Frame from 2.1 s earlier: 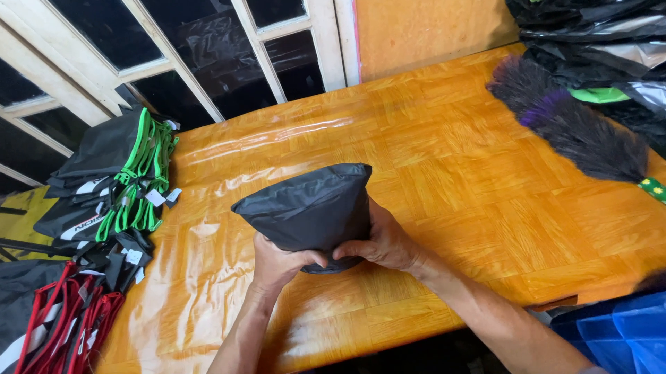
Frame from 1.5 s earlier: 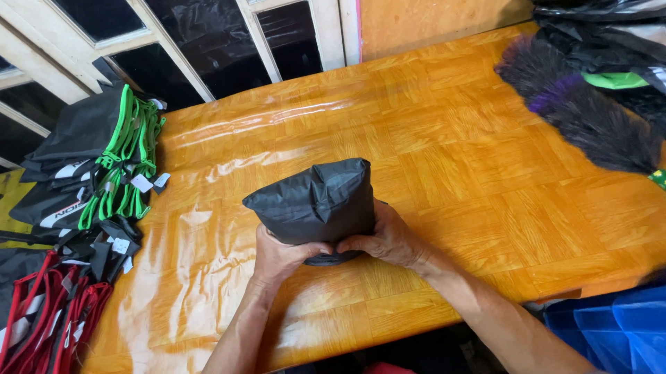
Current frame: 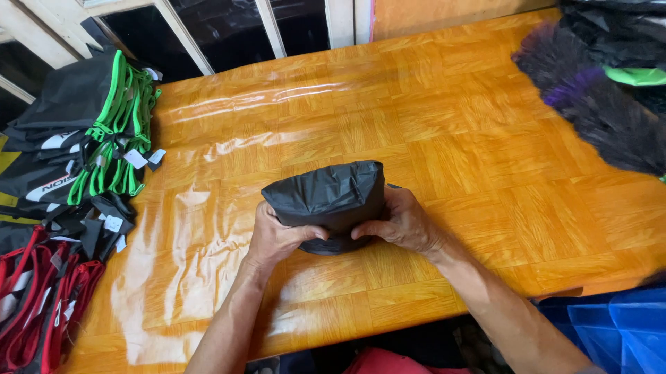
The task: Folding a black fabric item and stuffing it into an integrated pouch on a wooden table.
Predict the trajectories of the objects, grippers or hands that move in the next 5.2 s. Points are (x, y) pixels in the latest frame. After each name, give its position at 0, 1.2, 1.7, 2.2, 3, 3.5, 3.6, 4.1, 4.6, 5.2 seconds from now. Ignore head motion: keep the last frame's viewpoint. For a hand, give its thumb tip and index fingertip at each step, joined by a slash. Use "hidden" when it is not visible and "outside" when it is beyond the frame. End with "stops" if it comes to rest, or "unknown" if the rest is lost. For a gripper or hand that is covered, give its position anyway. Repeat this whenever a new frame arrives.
black fabric pouch with red zipper: (327, 206) (326, 210) (327, 210) (316, 198) (314, 201) (311, 201) (309, 199) (307, 198) (294, 206) (289, 204)
left hand: (323, 236)/(311, 210) (330, 241)/(312, 206) (298, 199)/(272, 195) (296, 163)/(261, 164) (359, 239)/(348, 216) (352, 236)/(342, 226) (350, 235)/(339, 216) (347, 228)/(333, 211) (317, 252)/(273, 234) (297, 247)/(274, 246)
right hand: (353, 237)/(354, 210) (344, 245)/(347, 206) (323, 282)/(321, 235) (358, 232)/(351, 173) (360, 211)/(351, 205) (359, 217)/(356, 214) (361, 217)/(354, 207) (351, 210)/(351, 208) (337, 240)/(335, 200) (332, 227)/(342, 214)

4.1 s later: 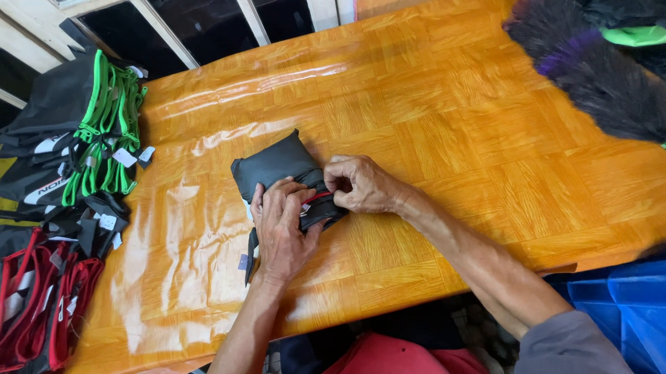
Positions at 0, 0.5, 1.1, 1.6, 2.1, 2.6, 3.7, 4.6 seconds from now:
black fabric pouch with red zipper: (288, 184) (275, 193) (273, 191) (274, 186) (284, 169) (289, 175) (297, 190) (318, 198)
left hand: (330, 212)/(314, 196) (301, 238)/(256, 222) (283, 234)/(260, 234) (286, 236)/(255, 211) (282, 210)/(266, 203) (293, 231)/(283, 228) (301, 192)/(292, 154) (253, 177)/(265, 183)
right hand: (336, 194)/(335, 192) (321, 225)/(317, 185) (317, 213)/(326, 198) (317, 223)/(315, 180) (324, 191)/(334, 175) (357, 183)/(361, 181) (319, 233)/(328, 248) (276, 178)/(284, 144)

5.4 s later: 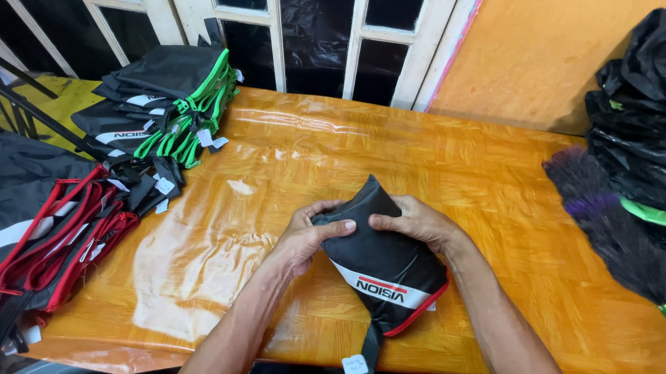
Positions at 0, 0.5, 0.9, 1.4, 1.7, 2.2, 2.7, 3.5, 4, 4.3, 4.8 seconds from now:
black fabric pouch with red zipper: (381, 257) (369, 244) (353, 219) (355, 213) (396, 220) (392, 246) (376, 243) (393, 247) (392, 247) (398, 249) (399, 247)
left hand: (357, 226)/(344, 203) (353, 204)/(344, 205) (344, 203)/(331, 200) (336, 192)/(322, 188) (266, 177)/(321, 191) (404, 258)/(400, 211) (380, 271)/(398, 210) (435, 295)/(437, 279) (424, 302)/(424, 306) (429, 309)/(425, 302) (428, 304)/(424, 304)
right hand: (357, 221)/(362, 217) (358, 196)/(366, 199) (367, 232)/(370, 205) (378, 223)/(383, 205) (393, 241)/(393, 235) (416, 249)/(420, 219) (355, 244)/(390, 203) (416, 313)/(432, 302) (418, 310)/(422, 311) (417, 313)/(426, 311) (435, 306)/(434, 312)

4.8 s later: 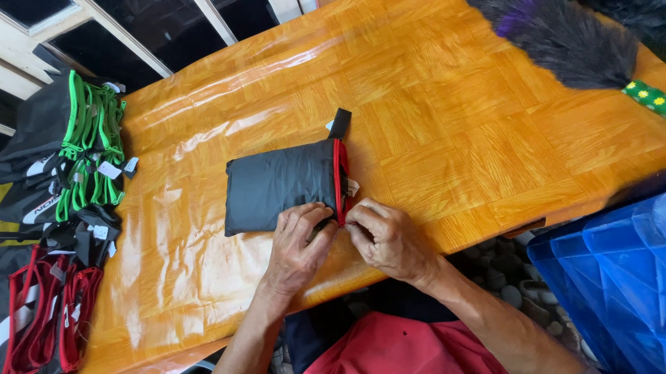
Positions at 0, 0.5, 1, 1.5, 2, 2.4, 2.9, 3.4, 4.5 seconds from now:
left hand: (336, 225)/(335, 226) (338, 224)/(338, 228) (334, 222)/(338, 220) (349, 229)/(336, 224) (323, 180)/(321, 148) (337, 190)/(339, 159) (339, 195)/(347, 165) (347, 202)/(336, 207) (343, 230)/(341, 238)
right hand: (349, 222)/(349, 228) (349, 217)/(353, 222) (349, 216)/(352, 221) (351, 212)/(354, 211) (351, 189)/(342, 190) (353, 206)/(353, 207) (352, 214)/(349, 208) (354, 210)/(358, 215) (362, 189)/(368, 193)

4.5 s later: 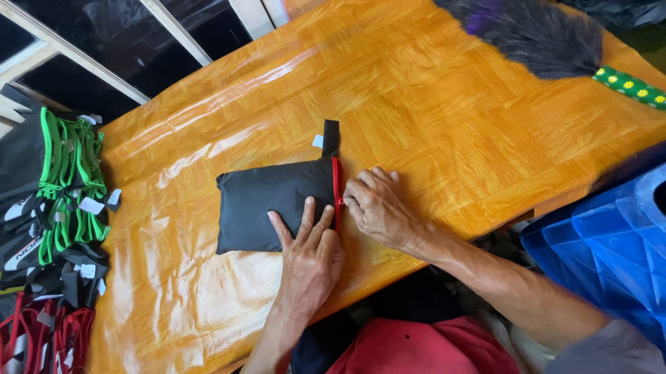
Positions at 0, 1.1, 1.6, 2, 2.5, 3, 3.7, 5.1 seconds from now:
black fabric pouch with red zipper: (278, 206) (280, 210) (272, 209) (272, 206) (274, 206) (271, 209) (231, 173) (242, 166)
left hand: (332, 242)/(331, 250) (244, 192)/(231, 172) (306, 180)/(294, 153) (344, 220)/(291, 147) (340, 226)/(296, 150) (336, 240)/(295, 154) (230, 177)/(184, 137) (202, 138)/(206, 155)
right hand: (348, 198)/(354, 202) (236, 168)/(252, 173) (331, 217)/(334, 200) (340, 212)/(344, 207) (345, 188)/(349, 185) (341, 163)/(346, 159) (222, 184)/(214, 136) (223, 161)/(240, 132)

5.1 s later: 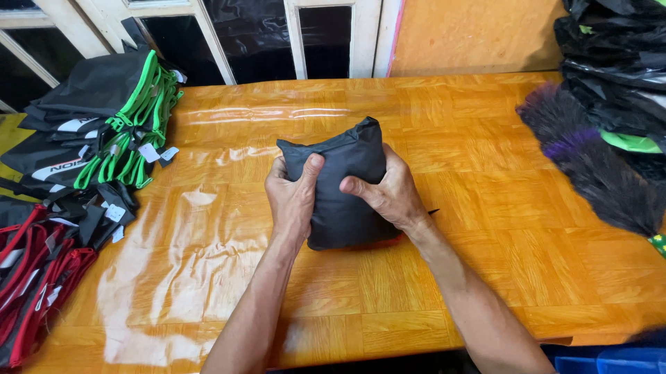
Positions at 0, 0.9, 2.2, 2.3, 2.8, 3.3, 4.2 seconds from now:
black fabric pouch with red zipper: (341, 187) (331, 186) (349, 220) (349, 225) (343, 218) (345, 239) (347, 231)
left hand: (320, 148)/(308, 162) (320, 158)/(304, 160) (332, 177)/(295, 172) (335, 190)/(322, 164) (337, 197)/(331, 179) (335, 222)/(329, 188) (348, 214)/(308, 187)
right hand: (335, 177)/(353, 157) (332, 198)/(341, 180) (350, 177)/(383, 158) (342, 183)/(355, 154) (319, 191)/(338, 172) (326, 217)/(339, 181) (300, 174)/(308, 145)

